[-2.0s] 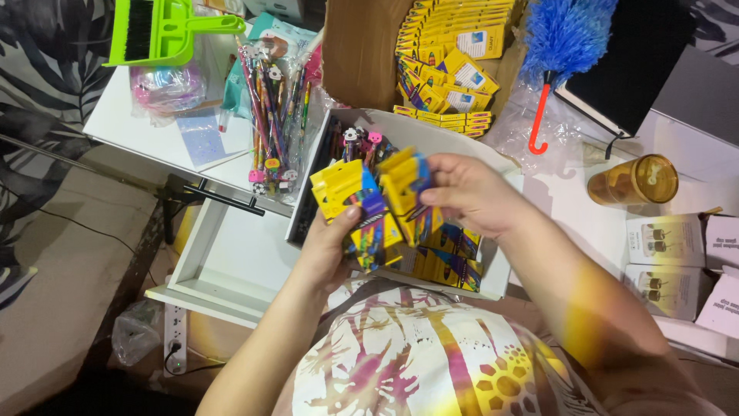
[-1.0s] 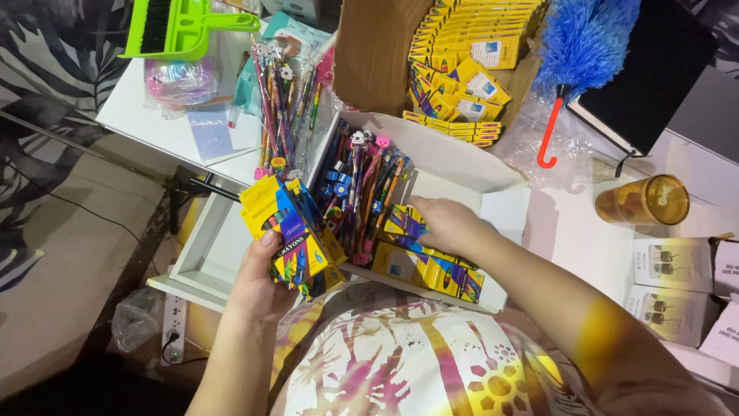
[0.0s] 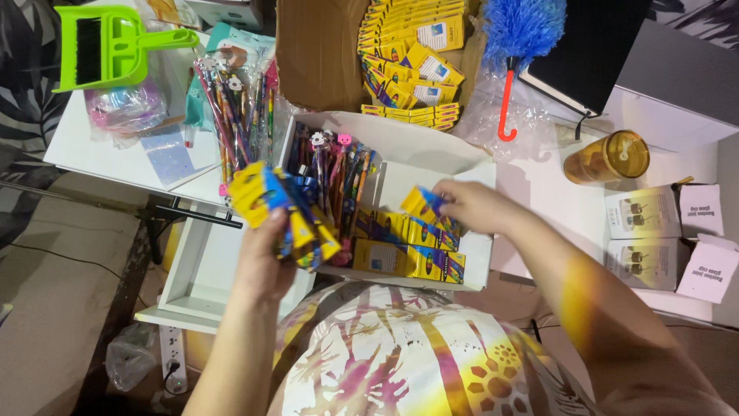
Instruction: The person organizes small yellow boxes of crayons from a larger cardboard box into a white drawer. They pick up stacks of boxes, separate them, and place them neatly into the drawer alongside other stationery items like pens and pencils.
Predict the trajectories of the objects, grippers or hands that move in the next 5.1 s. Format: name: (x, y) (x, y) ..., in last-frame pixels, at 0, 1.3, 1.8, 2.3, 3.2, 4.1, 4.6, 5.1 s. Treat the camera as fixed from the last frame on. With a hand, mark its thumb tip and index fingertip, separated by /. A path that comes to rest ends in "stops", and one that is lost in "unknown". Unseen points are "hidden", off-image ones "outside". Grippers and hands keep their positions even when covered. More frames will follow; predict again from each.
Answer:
stack of yellow crayon boxes: (283, 214) (256, 244) (216, 273) (245, 256) (368, 227) (355, 208) (187, 257) (179, 295)
yellow crayon box: (427, 208) (425, 212) (420, 232) (435, 237) hidden hidden hidden hidden
yellow crayon box: hidden hidden hidden hidden hidden (383, 218) (401, 251) (379, 257)
left hand: (283, 215)/(287, 213) (248, 255)/(257, 241) (198, 287)/(217, 260) (231, 269)/(244, 240) (388, 246)/(365, 216) (368, 220)/(350, 194) (184, 272)/(182, 246) (171, 318)/(171, 297)
right hand: (444, 214)/(433, 205) (441, 191)/(419, 196) (409, 242)/(400, 223) (406, 237)/(392, 228) (403, 228)/(391, 205) (396, 233)/(391, 185) (407, 263)/(407, 262) (387, 270)/(376, 250)

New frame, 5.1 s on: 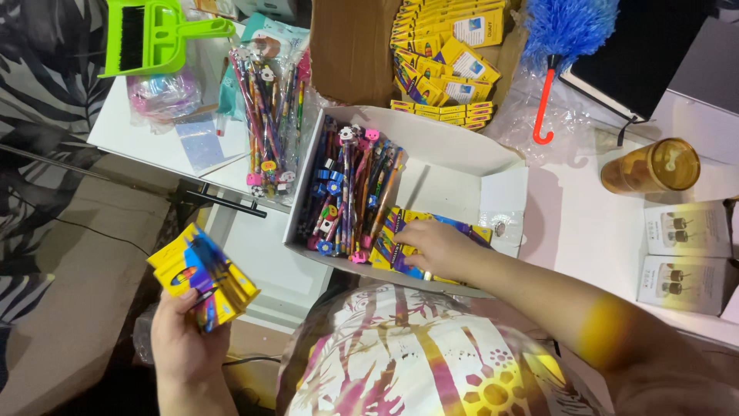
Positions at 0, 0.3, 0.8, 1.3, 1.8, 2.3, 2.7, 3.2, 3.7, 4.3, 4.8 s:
stack of yellow crayon boxes: (203, 277) (309, 220) (385, 189) (328, 204) (364, 182) (354, 190) (299, 210) (410, 217) (401, 228) (420, 230) (419, 231)
yellow crayon box: hidden hidden (445, 187) (460, 235) (459, 244) (459, 244) hidden hidden hidden hidden hidden
yellow crayon box: hidden hidden hidden hidden (411, 196) (418, 223) (415, 233) hidden hidden hidden hidden
yellow crayon box: hidden hidden hidden hidden hidden hidden hidden (432, 218) (477, 241) (455, 239) (467, 243)
left hand: (195, 299)/(196, 279) (310, 246)/(310, 215) (401, 197)/(389, 182) (323, 222)/(321, 191) (388, 201)/(371, 184) (375, 212)/(352, 185) (294, 232)/(282, 194) (403, 223)/(407, 206) (403, 262)/(412, 248) (430, 265)/(428, 215) (431, 279)/(422, 219)
right hand: (406, 268)/(395, 247) (415, 262)/(408, 255) (446, 207)/(445, 186) (476, 247)/(474, 237) (414, 212)/(426, 174) (435, 223)/(418, 203) (411, 234)/(418, 221) (437, 231)/(438, 185) (478, 240)/(469, 227) (444, 279)/(448, 220) (463, 150)/(459, 121)

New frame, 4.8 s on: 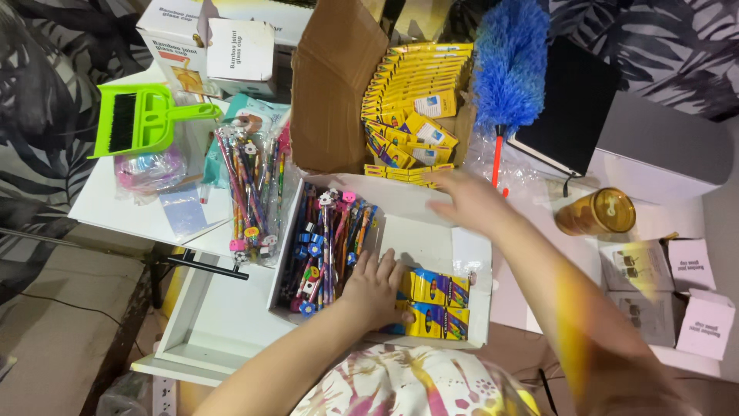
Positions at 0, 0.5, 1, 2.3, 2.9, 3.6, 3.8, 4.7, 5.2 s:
left hand: (413, 331)/(400, 271) (381, 308)/(376, 271) (396, 203)/(394, 186) (379, 175)/(386, 174) (390, 192)/(383, 176) (387, 182)/(382, 175) (385, 169)/(386, 171) (393, 178)/(394, 172) (375, 178)/(388, 174)
right hand: (432, 209)/(426, 182) (443, 190)/(430, 175) (434, 179)/(433, 171) (437, 189)/(435, 169) (452, 168)/(449, 167) (437, 167)/(438, 172) (436, 176)/(424, 171) (427, 198)/(419, 170) (430, 190)/(419, 169)

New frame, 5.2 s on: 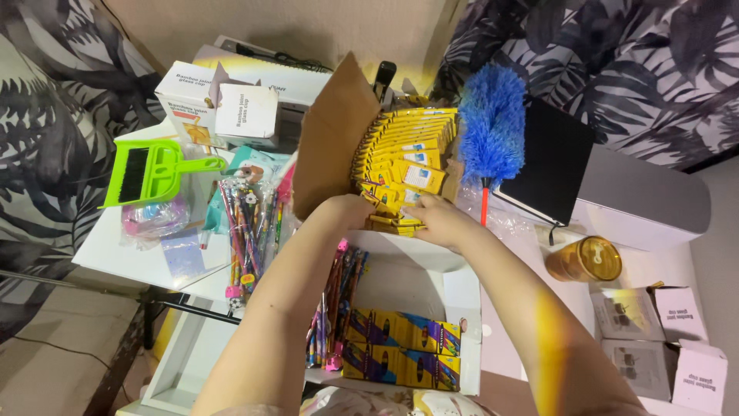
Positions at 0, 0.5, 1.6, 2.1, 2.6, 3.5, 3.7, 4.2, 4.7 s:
bundle of yellow crayon boxes: (393, 222) (396, 222) (398, 230) (400, 233) (394, 236) (390, 245) stops
left hand: (365, 227)/(378, 222) (371, 212)/(377, 214) (382, 251)/(371, 233) (380, 260)/(371, 239) (375, 250)/(373, 242) (371, 244)/(383, 236) (372, 246)/(383, 239) (372, 248)/(381, 241) (371, 249)/(380, 233)
right hand: (417, 239)/(406, 218) (421, 246)/(408, 218) (416, 239)/(408, 234) (395, 251)/(405, 245) (394, 244)/(397, 233) (407, 263)/(400, 242) (412, 262)/(404, 246) (410, 277)/(413, 262) (402, 280)/(414, 255)

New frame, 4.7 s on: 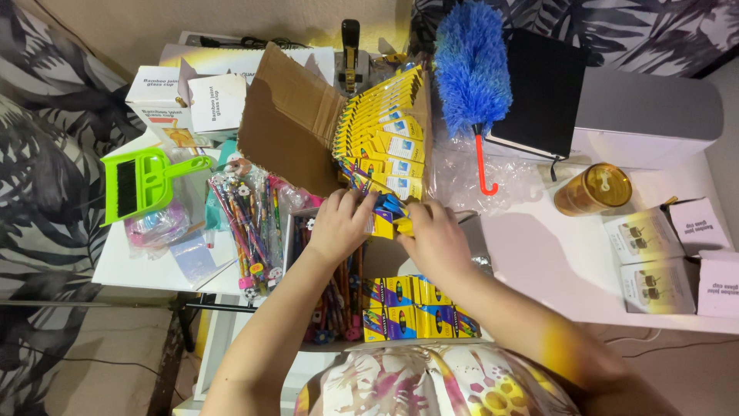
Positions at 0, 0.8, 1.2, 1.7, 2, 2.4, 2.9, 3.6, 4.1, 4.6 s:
bundle of yellow crayon boxes: (387, 215) (396, 187) (390, 183) (377, 159) (320, 235) (325, 282) (245, 331) (175, 393) (179, 389) (233, 352)
yellow crayon box: hidden (418, 245) (429, 264) stops
yellow crayon box: hidden (398, 213) (397, 230) (397, 230) (397, 230) (397, 230) (394, 245) (383, 261) (384, 270) (384, 270)
yellow crayon box: hidden hidden hidden (393, 187) (390, 189) (359, 262) hidden hidden hidden hidden
left hand: (370, 218)/(375, 200) (371, 222)/(369, 176) (368, 222)/(368, 183) (365, 197)/(361, 157) (349, 269)/(338, 241) (356, 301)/(343, 284) (260, 350)/(255, 328) (186, 414)/(179, 383) (193, 415)/(178, 384) (259, 370)/(237, 341)
right hand: (406, 243)/(413, 215) (425, 266)/(414, 247) (419, 227)/(428, 213) (405, 212)/(411, 199) (412, 198)/(409, 181) (384, 277)/(384, 265) (390, 246)/(387, 242) (399, 262)/(391, 256) (420, 271)/(405, 251) (411, 276)/(413, 264)

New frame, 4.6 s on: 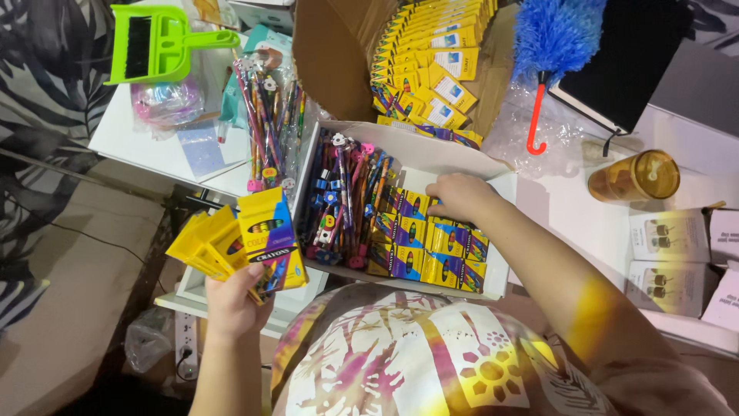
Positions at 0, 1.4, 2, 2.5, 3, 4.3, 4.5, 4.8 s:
bundle of yellow crayon boxes: (240, 243) (390, 176) (333, 180) (407, 177) (411, 156) hidden hidden hidden
yellow crayon box: hidden (407, 189) (414, 204) hidden hidden hidden hidden hidden
yellow crayon box: hidden hidden hidden (441, 181) (453, 214) hidden hidden hidden
left hand: (265, 267)/(246, 233) (405, 199)/(406, 182) (347, 191)/(343, 176) (427, 194)/(420, 183) (405, 179)/(404, 169) (403, 157)/(416, 140) (421, 135)/(422, 113) (429, 137)/(425, 127)
right hand: (428, 219)/(431, 208) (442, 189)/(439, 153) (418, 215)/(417, 199) (447, 190)/(442, 177) (455, 222)/(454, 215) (453, 151)/(445, 127) (454, 153)/(449, 128) (456, 152)/(454, 130)

